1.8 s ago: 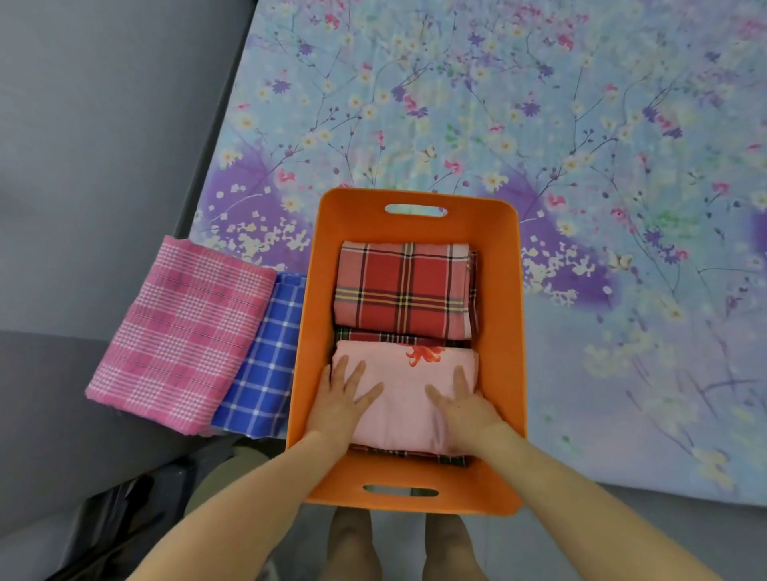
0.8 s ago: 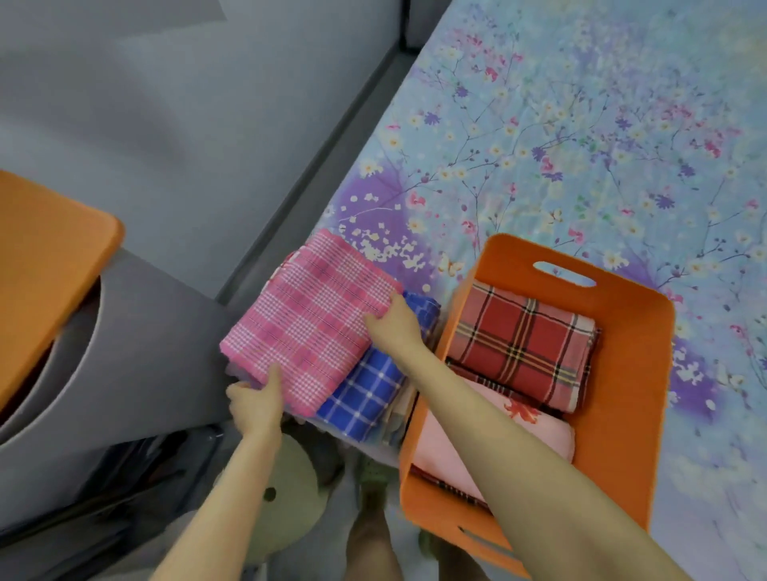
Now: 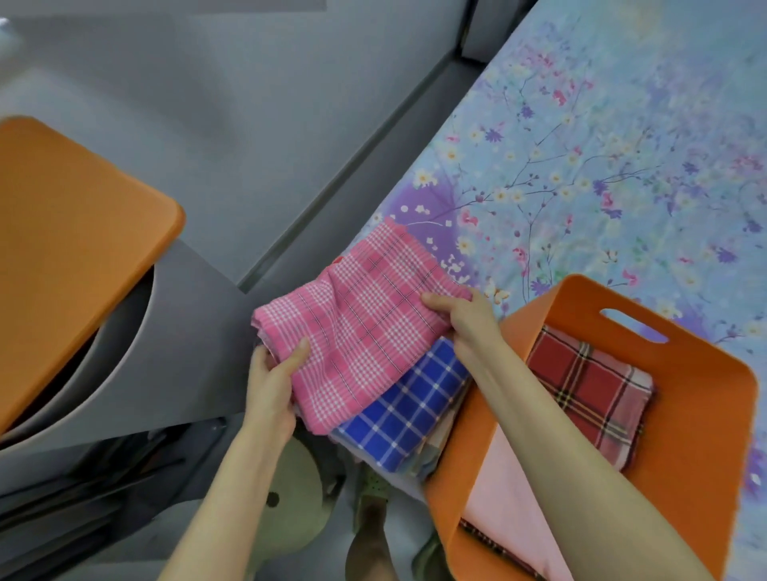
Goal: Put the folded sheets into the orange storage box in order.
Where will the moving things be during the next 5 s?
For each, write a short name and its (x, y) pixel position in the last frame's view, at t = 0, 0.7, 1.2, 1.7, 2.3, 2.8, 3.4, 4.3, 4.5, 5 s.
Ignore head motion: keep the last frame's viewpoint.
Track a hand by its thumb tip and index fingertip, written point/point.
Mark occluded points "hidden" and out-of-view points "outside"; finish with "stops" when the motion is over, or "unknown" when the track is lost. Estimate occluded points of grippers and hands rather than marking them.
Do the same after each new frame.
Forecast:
pink plaid folded sheet: (360, 323) (640, 407) (607, 393) (568, 383) (606, 394) stops
blue checked folded sheet: (405, 405) (405, 405) (405, 405) (405, 405) (430, 378) (406, 367) (418, 348) (594, 496) (555, 502) (538, 501)
left hand: (312, 342)/(292, 332) (606, 365)/(586, 329) (549, 354)/(567, 324) (552, 348)/(545, 321) (412, 326)/(397, 315) (376, 412)/(379, 431) (403, 356)/(373, 349) (546, 450)/(547, 390) (508, 458)/(506, 397) (504, 510)/(532, 431)
right hand: (417, 299)/(425, 288) (649, 452)/(687, 451) (654, 439)/(684, 405) (606, 374)/(604, 364) (541, 351)/(532, 328) (433, 387)/(431, 356) (529, 428)/(516, 401) (653, 574)/(676, 549) (621, 563)/(637, 551) (578, 540)/(585, 457)

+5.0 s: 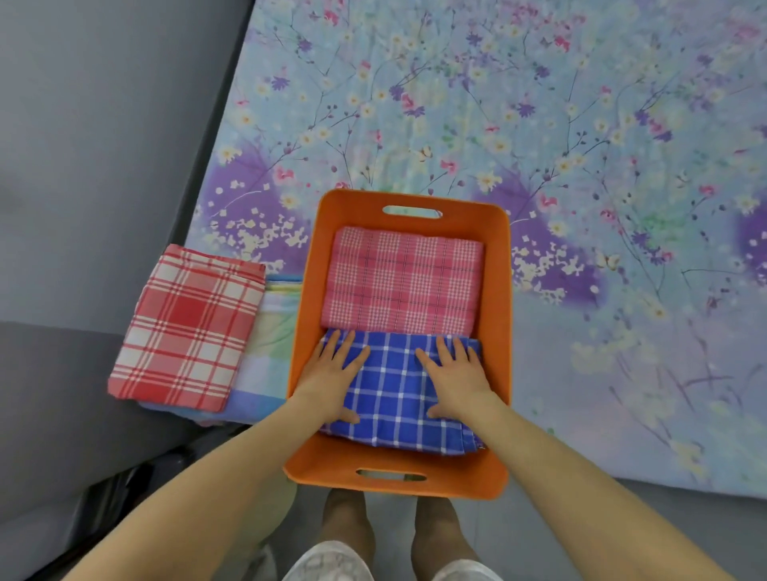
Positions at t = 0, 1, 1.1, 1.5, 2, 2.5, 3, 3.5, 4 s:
red and white plaid folded sheet: (189, 328) (194, 326) (200, 328) (208, 328) (170, 325) (346, 230) (406, 278) stops
left hand: (360, 413)/(366, 340) (154, 362)/(147, 383) (162, 369)/(169, 396) (165, 368)/(187, 389) (119, 363)/(125, 372) (254, 211)/(228, 199) (344, 271)/(330, 262) (378, 257)/(370, 223) (380, 257)/(371, 232)
right hand: (426, 406)/(418, 340) (220, 295)/(234, 280) (223, 294)/(245, 286) (217, 284)/(253, 280) (171, 293)/(170, 281) (417, 266)/(434, 237) (444, 310)/(453, 306) (419, 262)/(430, 241) (422, 263)/(432, 245)

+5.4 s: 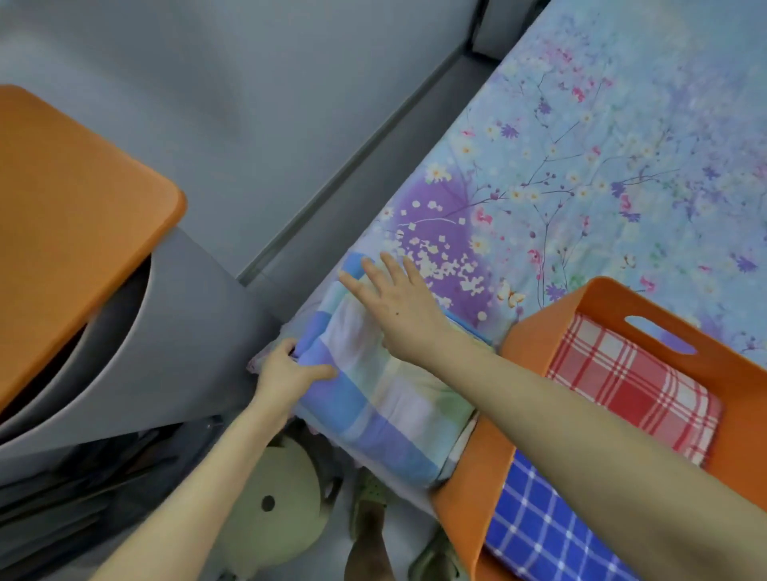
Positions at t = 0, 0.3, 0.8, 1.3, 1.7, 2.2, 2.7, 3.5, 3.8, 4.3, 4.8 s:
pastel blue and purple checked sheet: (381, 383) (405, 333) outside outside outside outside (653, 511) (588, 484) (570, 461) (590, 483) (589, 449)
left hand: (342, 373)/(312, 362) (367, 340)/(362, 308) unknown
right hand: (387, 316)/(344, 263) (436, 299)/(378, 245) outside outside outside outside outside (640, 402)/(648, 379) (610, 390)/(629, 366) outside/(595, 490) (602, 527)/(607, 477)

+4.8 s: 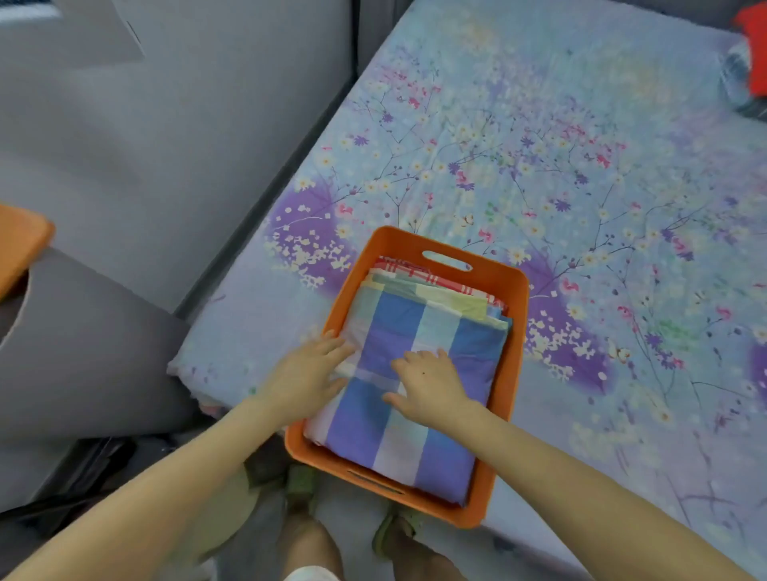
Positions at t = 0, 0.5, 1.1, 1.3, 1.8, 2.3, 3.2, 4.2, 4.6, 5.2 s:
orange box lid: outside outside outside outside outside (352, 406) (388, 360) (417, 394) (440, 373) (430, 377)
left hand: (345, 385)/(349, 355) outside outside outside outside (311, 335)/(282, 332) (329, 344)/(306, 336) (335, 352)/(317, 335) (334, 345)/(311, 333) (343, 341)/(325, 323)
right hand: (381, 391)/(395, 361) (77, 305)/(88, 331) outside outside (118, 220)/(115, 212) (530, 335)/(539, 318) (496, 337)/(490, 335) (480, 435)/(501, 408) (501, 378)/(524, 348) (496, 401)/(520, 342)

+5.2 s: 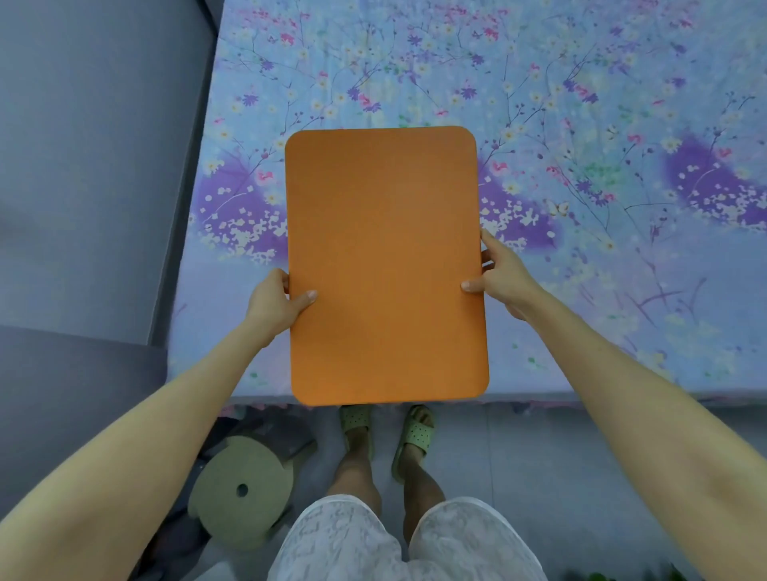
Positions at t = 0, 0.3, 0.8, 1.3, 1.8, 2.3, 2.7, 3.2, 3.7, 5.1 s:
orange box lid: (386, 264) (386, 264) (391, 272) (391, 279) (385, 272) (386, 275) (382, 280) (387, 292) (380, 270) (381, 264)
left hand: (315, 289)/(293, 282) (314, 292)/(294, 289) (322, 290)/(298, 294) (323, 293)/(299, 298) (319, 286)/(297, 293) (320, 376)/(306, 385) (316, 381)/(300, 385) (302, 251)/(300, 257) (305, 164)/(307, 167) (313, 148)/(301, 153)
right hand: (464, 285)/(467, 229) (463, 285)/(469, 226) (461, 286)/(469, 243) (464, 301)/(473, 293) (461, 304)/(465, 299) (470, 308)/(472, 311) (472, 315)/(470, 338) (459, 243)/(462, 258) (441, 159)/(446, 171) (445, 168)/(449, 181)

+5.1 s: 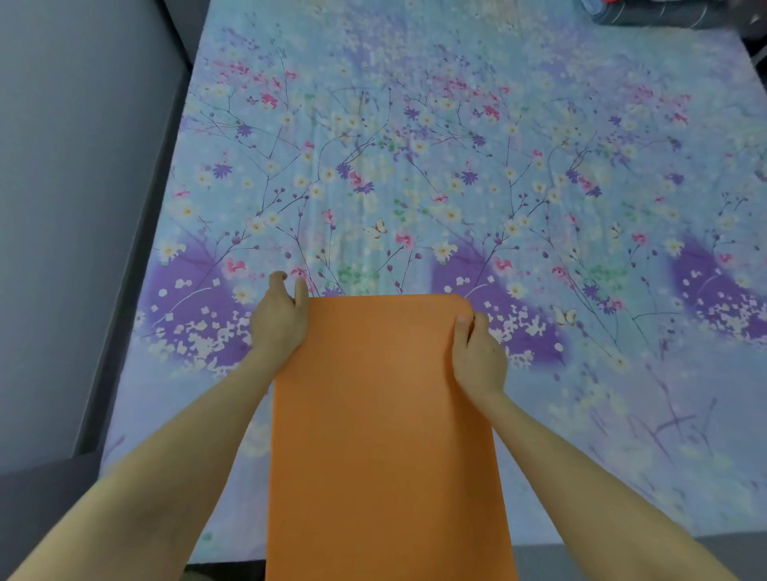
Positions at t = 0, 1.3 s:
orange box lid: (383, 437) (361, 454)
left hand: (301, 279)/(285, 276) (265, 434)/(275, 461)
right hand: (464, 314)/(465, 320) (439, 461)/(428, 455)

